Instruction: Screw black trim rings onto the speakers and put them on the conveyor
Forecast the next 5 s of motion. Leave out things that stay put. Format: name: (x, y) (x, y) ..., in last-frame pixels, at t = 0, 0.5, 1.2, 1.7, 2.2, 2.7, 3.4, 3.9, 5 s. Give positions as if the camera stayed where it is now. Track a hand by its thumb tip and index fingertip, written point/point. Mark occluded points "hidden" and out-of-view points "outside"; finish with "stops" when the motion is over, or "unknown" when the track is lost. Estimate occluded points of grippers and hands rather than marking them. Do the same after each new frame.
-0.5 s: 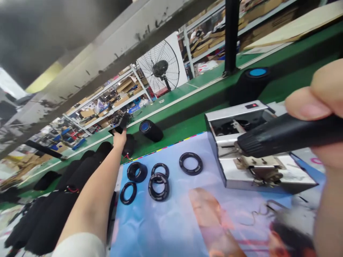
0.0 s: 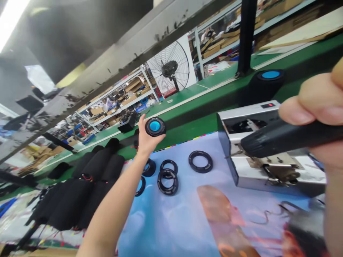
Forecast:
black corded electric screwdriver: hidden hidden (229, 223) (234, 240) (216, 178) (222, 191) (236, 213) (243, 211) hidden
black cylindrical speaker with blue end: (155, 128) (176, 191) (203, 224) (201, 232) (182, 213) (179, 215) (171, 215) (173, 212) (194, 214)
black trim ring: (200, 161) (200, 161) (200, 161) (200, 161) (198, 161) (213, 192) (231, 215) (231, 208) (196, 209)
left hand: (165, 135)/(145, 115) (197, 229)/(146, 171) outside/(181, 194) outside/(178, 197) outside/(164, 184) (194, 250)/(164, 186) (195, 255)/(161, 182) (196, 256)/(162, 185) outside/(177, 190)

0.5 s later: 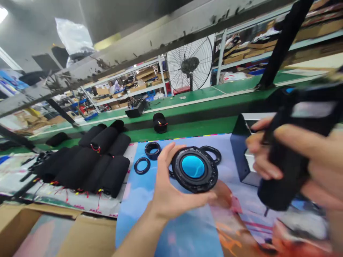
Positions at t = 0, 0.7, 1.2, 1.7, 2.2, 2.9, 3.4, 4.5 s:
black corded electric screwdriver: hidden (243, 202) (247, 214) (226, 170) (230, 181) (238, 201) (245, 200) hidden
black cylindrical speaker with blue end: (194, 170) (211, 203) (209, 208) (191, 191) (188, 193) (181, 191) (183, 189) (204, 193)
black trim ring: (211, 154) (211, 154) (211, 154) (207, 154) (217, 182) (229, 203) (230, 199) (207, 189)
left hand: (219, 198)/(174, 145) (238, 243)/(200, 172) outside/(197, 174) (219, 232)/(180, 163) (207, 217)/(181, 165) (207, 221)/(178, 161) (208, 222)/(180, 163) (227, 233)/(196, 169)

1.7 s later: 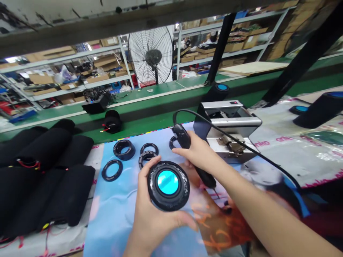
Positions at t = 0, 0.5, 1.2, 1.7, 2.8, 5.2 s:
black corded electric screwdriver: (194, 155) (198, 164) (205, 179) (209, 177) hidden outside
black cylindrical speaker with blue end: (168, 186) (165, 188) (158, 189) (160, 186) (181, 184) (189, 175)
black trim ring: (177, 143) (187, 168) (198, 183) (198, 179) (183, 179) (190, 173)
left hand: (201, 224)/(155, 160) (187, 210)/(156, 162) (188, 214)/(153, 158) (189, 215)/(155, 160) (207, 221)/(172, 162) (221, 191)/(190, 153)
right hand: (173, 148)/(180, 138) (190, 175)/(186, 157) (218, 194)/(192, 164) (214, 192)/(194, 163) unknown

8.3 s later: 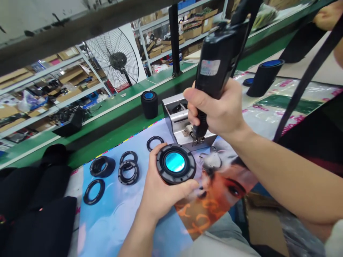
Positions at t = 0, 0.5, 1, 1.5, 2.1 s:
black corded electric screwdriver: (213, 75) hidden hidden hidden (210, 82)
black cylindrical speaker with blue end: (176, 165) (176, 166) (172, 166) (173, 178) (174, 165)
black trim ring: (176, 163) (176, 164) (172, 163) (173, 176) (174, 162)
left hand: (201, 182)/(166, 147) (199, 181)/(164, 143) (197, 179)/(167, 147) (198, 179)/(178, 164) (198, 182)/(166, 147)

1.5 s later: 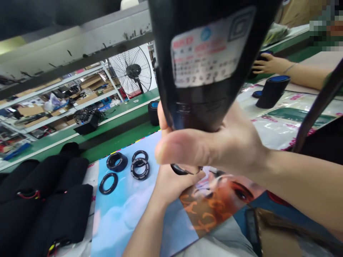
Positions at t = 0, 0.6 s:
black cylindrical speaker with blue end: (184, 169) (185, 159)
black trim ring: (184, 168) (185, 157)
left hand: (206, 170)/(189, 159) (206, 173)/(178, 145)

